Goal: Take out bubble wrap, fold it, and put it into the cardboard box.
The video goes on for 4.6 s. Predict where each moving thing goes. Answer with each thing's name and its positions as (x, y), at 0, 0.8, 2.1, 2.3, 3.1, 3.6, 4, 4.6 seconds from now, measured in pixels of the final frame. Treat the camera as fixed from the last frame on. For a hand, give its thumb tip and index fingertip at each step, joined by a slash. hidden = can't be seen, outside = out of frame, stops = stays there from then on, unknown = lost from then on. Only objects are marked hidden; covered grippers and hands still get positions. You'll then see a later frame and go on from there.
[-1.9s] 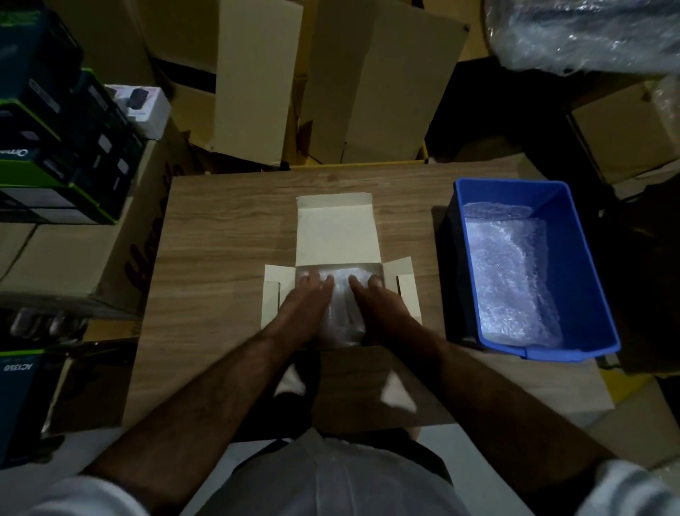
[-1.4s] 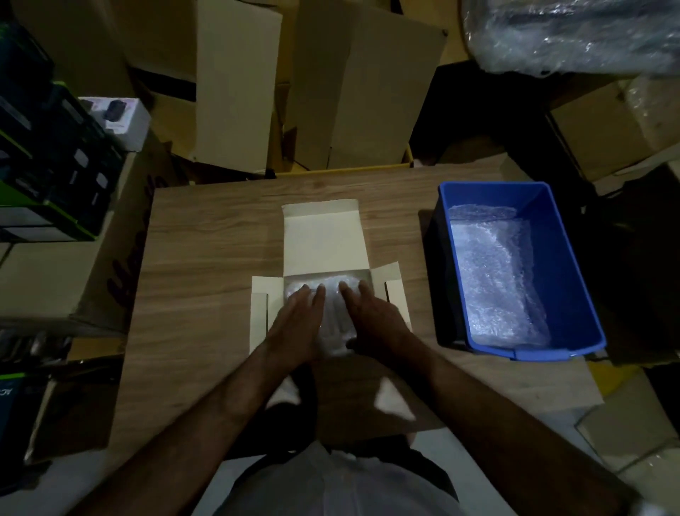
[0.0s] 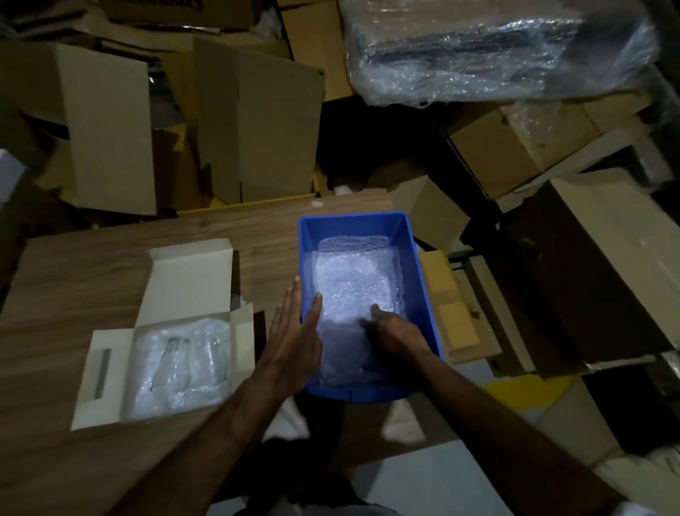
clear bubble wrap sheet: (354, 309) (359, 317) (140, 371) (141, 371) (119, 380) (103, 386) (111, 382) (82, 392)
left hand: (310, 337)/(315, 293) (335, 368)/(332, 301) (77, 346)/(100, 349) (77, 357)/(104, 373) (67, 396)/(63, 368) (18, 390)/(56, 359) (39, 410)/(50, 378) (38, 379)/(59, 367)
right hand: (371, 332)/(365, 317) (383, 314)/(374, 288) (164, 337)/(175, 335) (170, 340)/(175, 336) (170, 370)/(169, 345) (148, 345)/(167, 334) (161, 365)/(175, 343) (98, 379)/(94, 337)

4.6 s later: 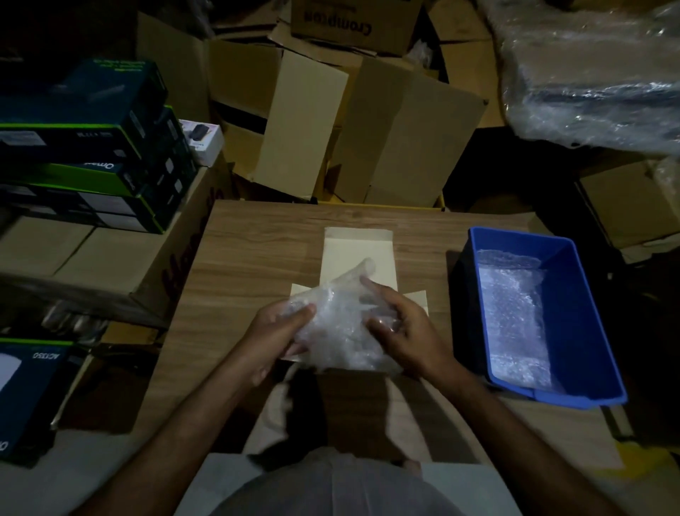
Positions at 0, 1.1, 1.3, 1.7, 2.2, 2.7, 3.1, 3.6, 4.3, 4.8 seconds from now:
clear bubble wrap sheet: (342, 325) (343, 285) (338, 284) (340, 314) (360, 327) (357, 338) (351, 350) (393, 315) (391, 326) (389, 323)
left hand: (313, 306)/(320, 301) (326, 295)/(325, 301) (314, 288)/(304, 300) (319, 308)/(331, 290) (337, 344)/(347, 306) (320, 308)/(341, 318) (332, 331)/(343, 331) (381, 296)/(387, 298) (373, 319)/(379, 311) unknown
right hand: (368, 316)/(363, 283) (363, 303)/(367, 298) (368, 308)/(376, 307) (354, 347)/(354, 299) (379, 303)/(378, 294) (381, 323)/(372, 323) (378, 350)/(372, 345) (398, 349)/(393, 345) (389, 360)/(387, 349) (351, 353)/(384, 323)

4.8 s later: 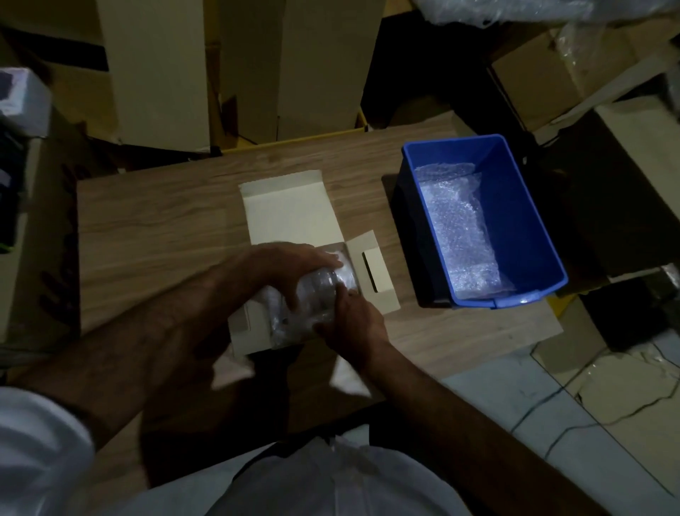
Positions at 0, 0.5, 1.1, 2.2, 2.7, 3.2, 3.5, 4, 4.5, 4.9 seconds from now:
clear bubble wrap sheet: (459, 236) (459, 236) (459, 236) (459, 236) (459, 235) (458, 232) (475, 231) (492, 243) (406, 243) (329, 267)
right hand: (313, 322)/(338, 278) (310, 320)/(342, 277) (429, 260)/(435, 221) (485, 248)/(471, 234) (495, 258)/(473, 242) (472, 261)/(460, 237) (503, 247)/(473, 233) (526, 236)/(510, 201) (466, 207)/(459, 187) (361, 243)/(364, 225)

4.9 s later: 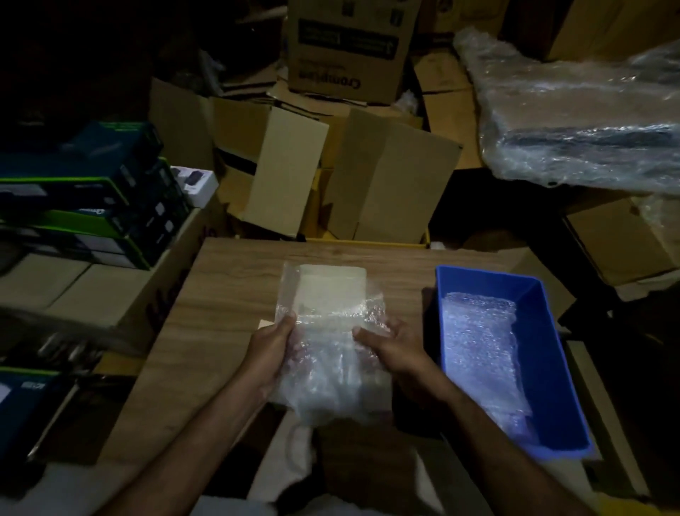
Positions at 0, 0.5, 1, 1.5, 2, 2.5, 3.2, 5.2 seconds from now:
clear bubble wrap sheet: (330, 343) (314, 362) (316, 371) (316, 392) (310, 405) (321, 336) (318, 339) (329, 334)
left hand: (296, 313)/(302, 336) (289, 374)/(290, 331) (282, 348)/(292, 357) (276, 376)/(294, 372) (291, 404)/(294, 396) (292, 341)/(301, 327) (293, 331)/(299, 325) (338, 358)/(338, 322)
right hand: (354, 328)/(366, 317) (338, 371)/(344, 332) (341, 348)/(344, 343) (352, 384)/(342, 376) (351, 395)/(340, 390) (339, 330)/(343, 334) (339, 361)/(335, 351) (360, 395)/(353, 362)

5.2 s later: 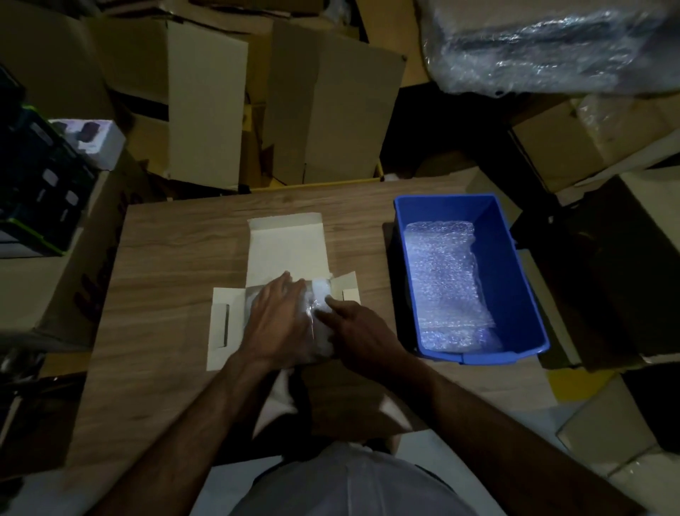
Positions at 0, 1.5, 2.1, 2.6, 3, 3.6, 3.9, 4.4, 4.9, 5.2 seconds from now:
clear bubble wrap sheet: (446, 279) (446, 279) (446, 279) (446, 279) (446, 279) (446, 279) (453, 283) (465, 271) (339, 268) (292, 299)
left hand: (306, 312)/(300, 275) (301, 324)/(289, 302) (266, 364)/(269, 294) (284, 343)/(279, 294) (376, 307)/(375, 272) (430, 296)/(430, 264) (428, 300)/(427, 255) (431, 262)/(450, 238) (315, 234)/(307, 235) (270, 294)/(238, 246)
right hand: (335, 343)/(323, 313) (321, 332)/(324, 304) (315, 363)/(313, 302) (306, 343)/(304, 290) (407, 301)/(412, 263) (468, 297)/(449, 292) (477, 304)/(462, 283) (484, 285)/(492, 231) (365, 234)/(364, 247) (312, 282)/(334, 237)

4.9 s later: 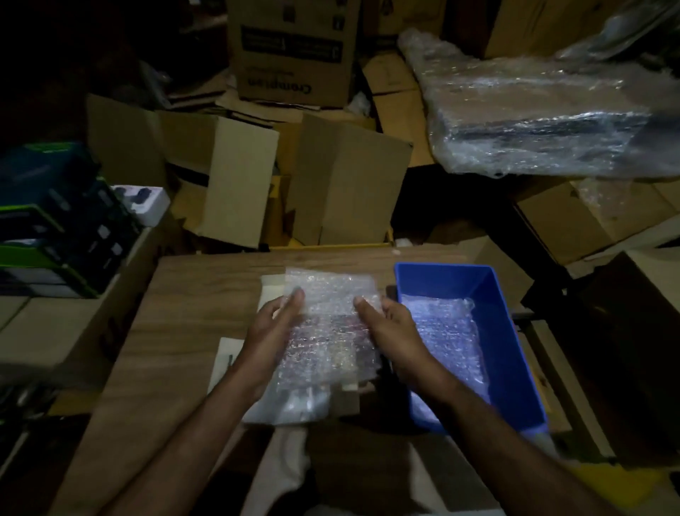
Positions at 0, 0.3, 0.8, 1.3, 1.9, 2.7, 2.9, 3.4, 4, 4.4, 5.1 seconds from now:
clear bubble wrap sheet: (329, 328) (284, 354) (248, 353) (267, 347) (274, 346) (277, 358) (283, 376) (284, 379) (287, 374) (302, 376) (302, 376)
left hand: (308, 296)/(305, 295) (266, 347)/(245, 301) (237, 370)/(229, 349) (243, 328)/(228, 317) (258, 380)/(259, 334) (238, 381)/(248, 362) (259, 405)/(265, 384) (269, 405)/(279, 345) (271, 393)/(268, 358) (305, 382)/(297, 339) (417, 360)/(416, 332)
right hand: (355, 298)/(354, 310) (305, 339)/(329, 298) (277, 357)/(282, 356) (284, 337)/(318, 296) (296, 361)/(297, 324) (329, 370)/(308, 354) (308, 402)/(303, 384) (296, 399)/(296, 355) (292, 401)/(298, 349) (327, 385)/(322, 343) (451, 390)/(451, 362)

